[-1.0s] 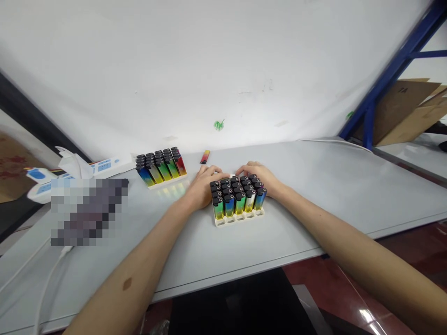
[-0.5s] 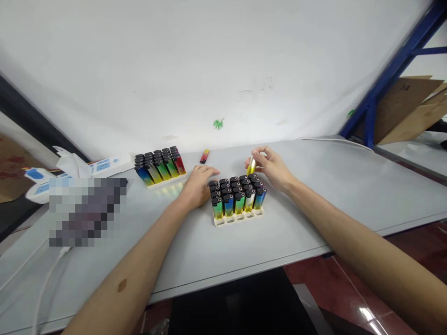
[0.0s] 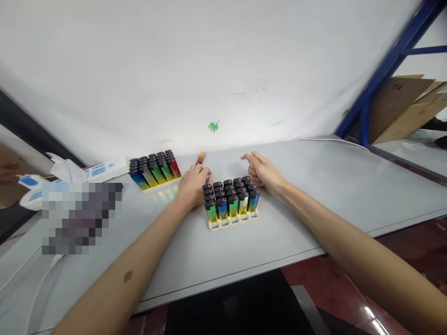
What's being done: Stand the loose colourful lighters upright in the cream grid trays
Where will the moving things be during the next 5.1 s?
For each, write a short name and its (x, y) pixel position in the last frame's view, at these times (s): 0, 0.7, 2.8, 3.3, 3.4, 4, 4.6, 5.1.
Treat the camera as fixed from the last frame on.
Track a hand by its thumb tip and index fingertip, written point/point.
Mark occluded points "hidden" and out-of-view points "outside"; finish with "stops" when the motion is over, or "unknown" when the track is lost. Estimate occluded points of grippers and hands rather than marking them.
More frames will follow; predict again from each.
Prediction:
white and yellow lighter: (251, 165) (258, 161) (211, 212) (212, 218) stops
red and yellow lighter: (201, 158) (211, 177) (214, 179) (220, 177) (220, 177) (223, 179) (245, 160) (255, 163)
left hand: (210, 178)/(211, 176) (208, 177)/(207, 177) (208, 187)/(212, 181) (215, 176)/(214, 172) (217, 178)/(217, 174) (209, 184)/(220, 179) (205, 190)/(213, 184) (204, 191)/(214, 185)
right hand: (245, 154)/(242, 162) (256, 149)/(263, 170) (209, 222)/(211, 213) (248, 159)/(245, 162) (239, 168)/(237, 172) (239, 188)/(230, 184) (244, 161)/(240, 163) (252, 149)/(257, 169)

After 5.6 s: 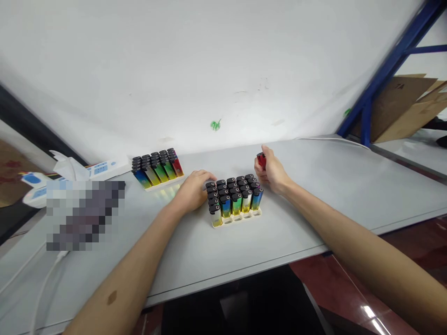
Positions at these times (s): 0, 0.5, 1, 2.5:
red and yellow lighter: (262, 161) (263, 161) (260, 158) (223, 197)
cream grid tray of lighters: (235, 201) (235, 201) (235, 201) (231, 191)
left hand: (207, 190)/(217, 185) (225, 181)/(228, 172) (227, 204)/(233, 180) (232, 206)/(212, 159)
right hand: (259, 147)/(264, 168) (261, 145)/(262, 167) (254, 147)/(259, 158) (235, 185)/(231, 161)

